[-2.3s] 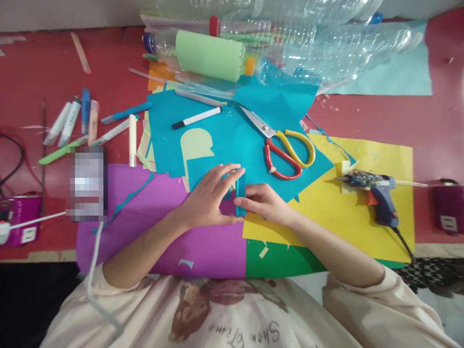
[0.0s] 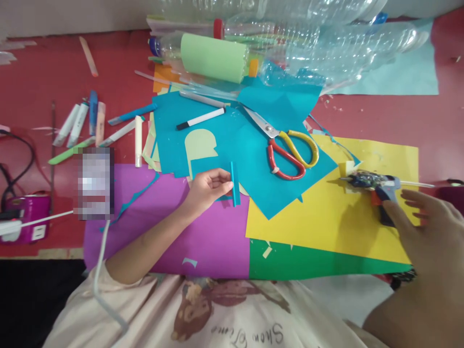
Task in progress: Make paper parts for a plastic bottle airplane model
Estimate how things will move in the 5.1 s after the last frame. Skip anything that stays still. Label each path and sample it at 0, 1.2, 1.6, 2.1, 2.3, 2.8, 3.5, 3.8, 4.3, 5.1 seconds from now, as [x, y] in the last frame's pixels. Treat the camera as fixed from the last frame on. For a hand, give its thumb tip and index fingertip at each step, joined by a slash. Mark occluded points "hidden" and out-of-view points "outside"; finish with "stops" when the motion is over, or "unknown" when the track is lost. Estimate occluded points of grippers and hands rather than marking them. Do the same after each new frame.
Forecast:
rolled teal paper tube: [236, 184] [237, 185] [237, 186] [237, 185] [237, 185] [237, 184] [236, 183] [234, 180] [231, 177] [230, 175]
blue hot glue gun: [381, 188] [303, 177] [298, 174] [295, 176] [293, 179] [293, 189] [291, 201] [291, 204] [289, 208] [385, 188]
left hand: [238, 186]/[229, 184] [241, 187]/[230, 185] [243, 189]/[230, 186] [241, 189]/[230, 186] [241, 188]/[229, 187] [243, 188]/[229, 185] [241, 186]/[229, 183] [239, 182]/[228, 180] [234, 177]/[224, 177] [232, 175]/[224, 176]
right hand: [377, 205]/[385, 199] [283, 190]/[287, 195] [277, 187]/[283, 190] [276, 188]/[281, 191] [274, 190]/[280, 193] [273, 200]/[277, 202] [271, 211]/[275, 212] [273, 216]/[274, 216] [270, 219]/[270, 218] [381, 183]/[387, 197]

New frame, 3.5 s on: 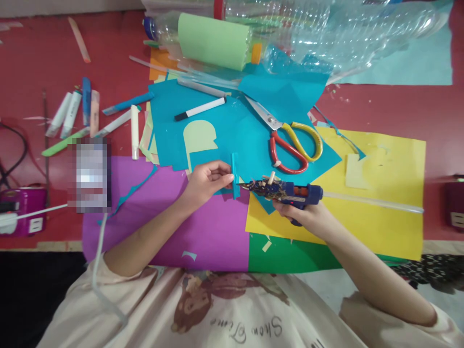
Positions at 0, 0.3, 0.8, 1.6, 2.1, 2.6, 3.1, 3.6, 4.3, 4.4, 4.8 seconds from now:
rolled teal paper tube: [236, 176] [234, 173] [231, 170] [230, 168] [229, 167] [231, 171] [236, 173] [237, 178] [242, 179] stops
blue hot glue gun: [292, 194] [292, 197] [290, 202] [389, 182] [379, 179] stops
left hand: [241, 179]/[229, 176] [239, 175]/[227, 174] [234, 170]/[223, 170] [231, 168]/[223, 169] [234, 169]/[223, 171] [238, 173]/[226, 172] [242, 178]/[230, 170] [238, 181]/[234, 162] [241, 182]/[236, 179] [241, 181]/[235, 181] [245, 183]/[236, 184]
right hand: [272, 205]/[275, 206] [273, 210]/[274, 210] [270, 213]/[270, 212] [385, 177]/[390, 191] [295, 166]/[290, 174] [239, 186]/[245, 184] [247, 182]/[250, 180] [245, 184]/[248, 183] stops

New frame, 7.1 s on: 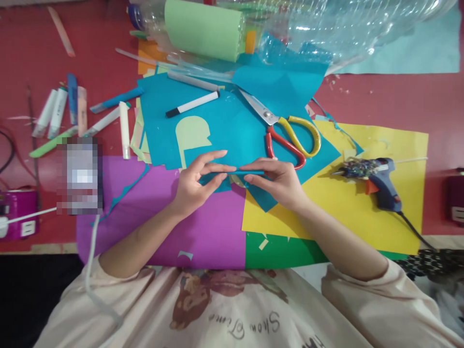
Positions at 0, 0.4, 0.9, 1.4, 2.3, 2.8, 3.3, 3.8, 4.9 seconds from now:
rolled teal paper tube: [239, 172] [238, 174] [237, 164] [234, 161] [241, 135] stops
small teal paper square: [204, 161] [204, 161] [204, 161] [204, 161] [213, 182] [234, 187] [235, 194] [239, 195] [235, 191]
left hand: [228, 175]/[227, 153] [230, 178]/[232, 159] [221, 167]/[216, 147] [217, 162]/[210, 147] [208, 161]/[207, 162] [225, 168]/[225, 166] [226, 168]/[223, 171] [197, 146]/[196, 163] [228, 177]/[238, 174]
right hand: [241, 179]/[235, 173] [240, 179]/[239, 176] [248, 166]/[247, 166] [250, 163]/[254, 166] [251, 161]/[246, 160] [242, 174]/[248, 169] [242, 177]/[240, 176] [246, 176]/[243, 175] [242, 173]/[233, 173]

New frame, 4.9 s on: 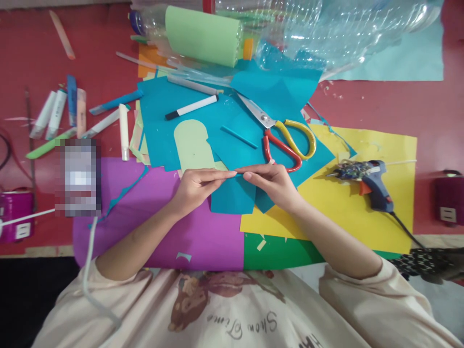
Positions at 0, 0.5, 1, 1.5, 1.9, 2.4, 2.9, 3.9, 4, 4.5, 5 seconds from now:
left hand: [226, 179]/[236, 176] [234, 181]/[235, 177] [233, 183]/[236, 181] [234, 186]/[234, 183] [233, 182]/[233, 182] [228, 183]/[233, 175] [226, 179]/[231, 175] [227, 179]/[230, 176] [228, 179]/[230, 176] [231, 184]/[234, 180] [232, 182]/[234, 183]
right hand: [240, 175]/[232, 175] [239, 179]/[232, 179] [236, 182]/[234, 182] [235, 183]/[234, 185] [236, 184]/[236, 183] [242, 178]/[243, 176] [241, 180]/[243, 178] [242, 177]/[238, 178] [241, 178]/[237, 179] [238, 181]/[234, 182] [236, 183]/[231, 184]

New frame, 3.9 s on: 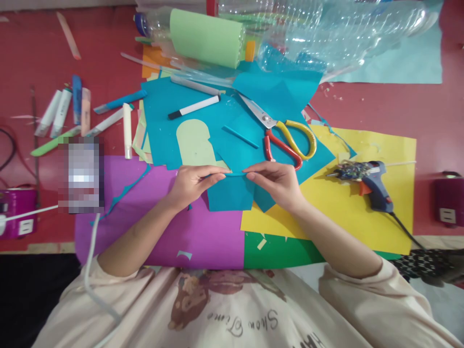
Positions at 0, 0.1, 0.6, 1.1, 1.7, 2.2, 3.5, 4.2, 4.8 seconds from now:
small teal paper square: [231, 191] [231, 191] [232, 196] [231, 197] [234, 189] [233, 195] [232, 201] [231, 196] [235, 195]
left hand: [228, 177]/[231, 174] [229, 177]/[231, 175] [232, 182]/[235, 179] [233, 181]/[235, 181] [227, 172]/[230, 172] [230, 175]/[232, 174] [236, 183]/[238, 184] [235, 182]/[237, 181] [234, 179]/[237, 178]
right hand: [243, 175]/[239, 177] [243, 176]/[238, 177] [239, 180]/[235, 181] [237, 182]/[232, 182] [244, 172]/[238, 171] [242, 176]/[235, 173] [239, 183]/[240, 184] [237, 183]/[236, 179] [238, 179]/[236, 182]

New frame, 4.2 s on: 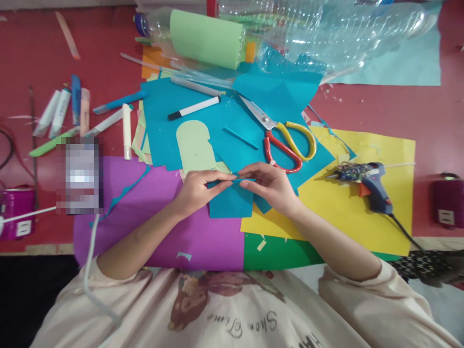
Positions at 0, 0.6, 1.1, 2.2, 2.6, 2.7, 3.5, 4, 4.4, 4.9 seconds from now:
left hand: [235, 183]/[237, 182] [234, 180]/[236, 179] [234, 181]/[237, 179] [229, 173]/[235, 173] [228, 174]/[235, 172] [228, 174]/[235, 173] [233, 179]/[237, 178] stops

